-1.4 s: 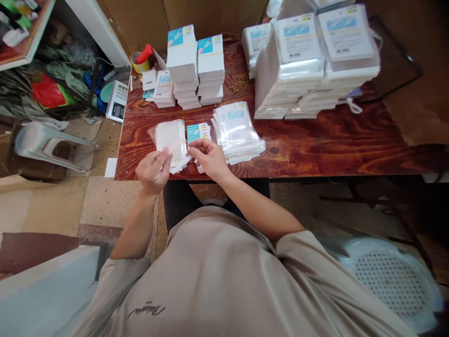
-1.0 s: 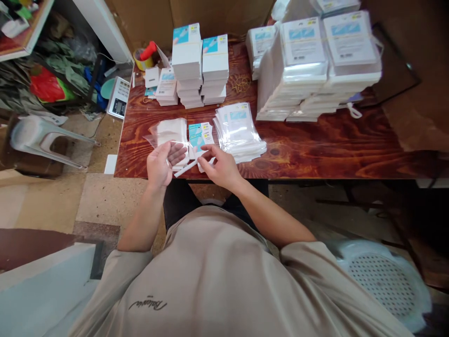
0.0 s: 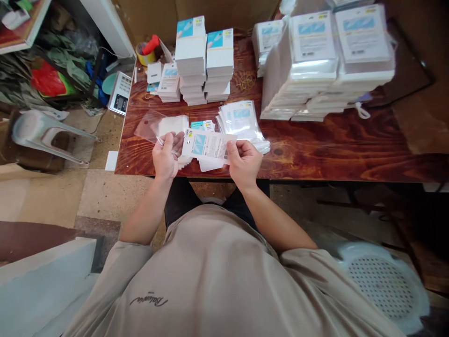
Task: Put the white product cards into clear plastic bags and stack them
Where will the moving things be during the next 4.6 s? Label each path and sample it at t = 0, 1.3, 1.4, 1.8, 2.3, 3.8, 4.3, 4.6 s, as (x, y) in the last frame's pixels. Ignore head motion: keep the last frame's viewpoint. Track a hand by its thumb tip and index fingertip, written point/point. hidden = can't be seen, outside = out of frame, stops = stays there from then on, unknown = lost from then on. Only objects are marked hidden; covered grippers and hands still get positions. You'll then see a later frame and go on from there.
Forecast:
clear plastic bag: (159, 132) (191, 137) (205, 130) (239, 121) (239, 121) hidden hidden hidden
white product card: (208, 146) (193, 135) (205, 128) (239, 120) (239, 120) hidden hidden hidden
clear plastic bag: hidden hidden hidden (172, 138) (156, 122) (241, 122) stops
white product card: hidden hidden hidden (207, 148) (206, 142) (241, 120) stops
clear plastic bag: hidden hidden hidden hidden hidden (172, 139) (170, 137) (157, 124)
left hand: (170, 133)/(173, 136) (200, 150)/(197, 149) (196, 146)/(192, 145) (166, 144)/(160, 147) (158, 131)/(161, 138) unknown
right hand: (226, 141)/(225, 149) (209, 145)/(217, 132) (220, 135)/(226, 124) (218, 147)/(220, 138) (217, 156)/(214, 158) (246, 123)/(258, 113) (208, 172)/(208, 164) (214, 161)/(212, 164)

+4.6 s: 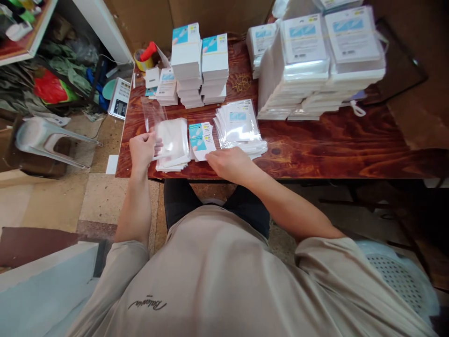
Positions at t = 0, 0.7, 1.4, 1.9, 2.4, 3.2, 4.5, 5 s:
clear plastic bag: (156, 126) (161, 127) (234, 119) (238, 123) (238, 123) (238, 123) hidden hidden
white product card: (204, 146) (197, 142) (234, 118) (238, 121) (238, 121) (238, 121) hidden hidden
clear plastic bag: hidden hidden (172, 139) (170, 140) (152, 132) (149, 129) (240, 117) (239, 121)
white product card: hidden hidden (202, 141) (202, 141) (202, 145) (182, 138) (240, 115) (239, 120)
left hand: (156, 133)/(158, 141) (176, 133)/(178, 137) (173, 141)/(165, 142) (166, 146)/(158, 148) (153, 133)/(155, 135) (161, 134)/(160, 138) (171, 147)/(170, 147) unknown
right hand: (213, 162)/(211, 165) (217, 147)/(211, 155) (240, 128)/(249, 116) (200, 163)/(203, 156) (206, 163)/(205, 164) (200, 138)/(205, 147) (246, 124)/(255, 119) (205, 163)/(204, 158)

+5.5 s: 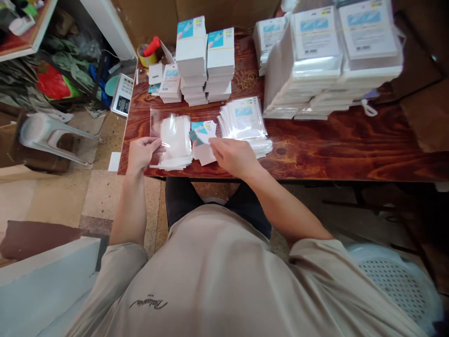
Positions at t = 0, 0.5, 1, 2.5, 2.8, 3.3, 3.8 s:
clear plastic bag: (164, 138) (161, 123) (186, 137) (243, 120) (243, 120) (243, 120) hidden
white product card: (204, 137) (206, 146) (188, 137) (243, 118) (243, 118) (243, 118) hidden
clear plastic bag: hidden hidden hidden (155, 118) (159, 124) (175, 132) (229, 117)
white product card: hidden hidden hidden (198, 156) (200, 148) (189, 139) (229, 114)
left hand: (162, 140)/(161, 142) (173, 131)/(171, 135) (196, 148)/(193, 143) (165, 129)/(163, 133) (171, 130)/(167, 137) (195, 149)/(191, 145) (178, 138)/(170, 137)
right hand: (215, 148)/(212, 149) (222, 148)/(220, 154) (204, 158)/(213, 164) (219, 147)/(221, 156) (216, 148)/(217, 157) (209, 147)/(216, 155) (241, 126)/(249, 117)

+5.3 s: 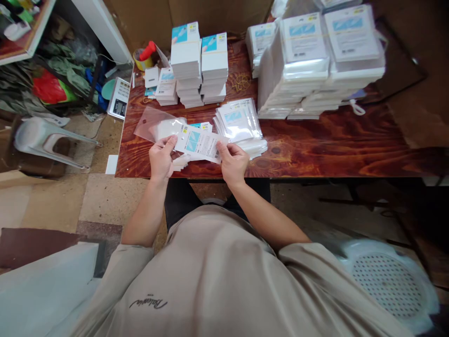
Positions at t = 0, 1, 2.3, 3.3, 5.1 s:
clear plastic bag: (159, 128) (170, 132) (241, 120) (241, 120) hidden
white product card: (200, 143) (188, 146) (241, 118) (241, 118) hidden
clear plastic bag: hidden hidden (146, 130) (160, 130) (242, 120)
white product card: hidden hidden (200, 140) (202, 145) (242, 118)
left hand: (177, 135)/(175, 138) (190, 151)/(187, 148) (152, 138)/(155, 141) (180, 140)/(177, 142) (167, 149)/(156, 145)
right hand: (220, 141)/(219, 150) (202, 164)/(211, 164) (206, 151)/(205, 154) (222, 145)/(218, 150) (198, 162)/(201, 154)

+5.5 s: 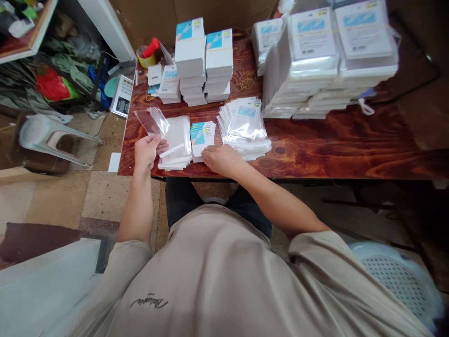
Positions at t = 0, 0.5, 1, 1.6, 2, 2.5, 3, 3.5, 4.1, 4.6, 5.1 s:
clear plastic bag: (156, 130) (158, 118) (165, 126) (242, 121) (241, 120) (241, 120) (241, 120) (241, 120) hidden hidden hidden
white product card: (203, 139) (200, 147) (195, 142) (242, 119) (241, 118) (241, 118) (241, 118) (241, 118) hidden hidden hidden
clear plastic bag: hidden hidden hidden (175, 139) (170, 139) (158, 120) (165, 126) (192, 140) (241, 119) stops
white product card: hidden hidden hidden (202, 141) (202, 141) (203, 151) (200, 142) (194, 139) (241, 117) stops
clear plastic bag: hidden hidden hidden hidden hidden hidden hidden hidden (172, 139) (153, 117) (166, 123)
white product card: hidden hidden hidden hidden hidden hidden hidden hidden (202, 140) (210, 134) (210, 142)
left hand: (161, 135)/(161, 138) (171, 128)/(171, 135) (191, 143)/(186, 140) (172, 143)/(160, 139) (165, 144)/(162, 149) (163, 129)/(164, 135) (186, 137)/(181, 139) (203, 156)/(199, 155) (168, 145)/(163, 148) (163, 132)/(164, 135) (183, 136)/(180, 139)
right hand: (207, 156)/(206, 159) (216, 145)/(215, 153) (211, 159)/(214, 161) (247, 123)/(258, 114) (200, 164)/(203, 159) (221, 143)/(220, 149) (216, 149)/(216, 157) (208, 152)/(216, 133) (204, 158)/(206, 149) (222, 142)/(217, 145) (230, 143)/(226, 148)

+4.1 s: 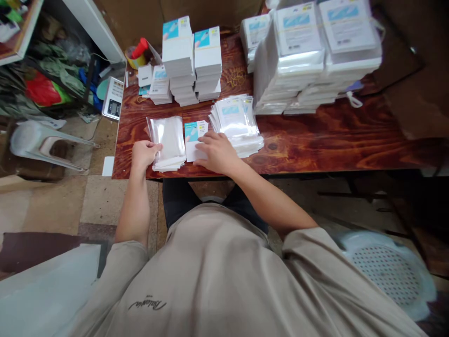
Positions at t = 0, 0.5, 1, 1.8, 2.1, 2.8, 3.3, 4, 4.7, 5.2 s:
clear plastic bag: (166, 139) (145, 118) (158, 124) (175, 139) (188, 139) (234, 117) (234, 117) (234, 117) hidden hidden
white product card: (196, 139) (203, 134) (203, 142) (178, 140) (189, 138) (234, 115) (234, 115) (234, 115) hidden hidden
clear plastic bag: hidden hidden hidden hidden hidden (166, 136) (150, 116) (172, 133) (232, 118) (232, 118)
white product card: hidden hidden hidden hidden hidden (198, 139) (193, 152) (185, 142) (232, 116) (232, 116)
clear plastic bag: hidden hidden hidden hidden hidden hidden hidden hidden (166, 138) (149, 135)
left hand: (163, 146)/(158, 149) (156, 133)/(157, 136) (175, 136)/(173, 140) (186, 146)/(184, 143) (193, 147)/(191, 146) (158, 142)/(157, 152) (160, 128)/(162, 135) (189, 148)/(187, 146) (161, 145)/(154, 147) (154, 134)/(156, 137)
right hand: (199, 157)/(201, 149) (215, 142)/(211, 144) (223, 142)/(219, 147) (192, 162)/(203, 169) (207, 145)/(213, 135) (197, 165)/(199, 161) (216, 143)/(213, 151) (198, 163)/(205, 149) (212, 140)/(216, 130) (208, 152)/(205, 153)

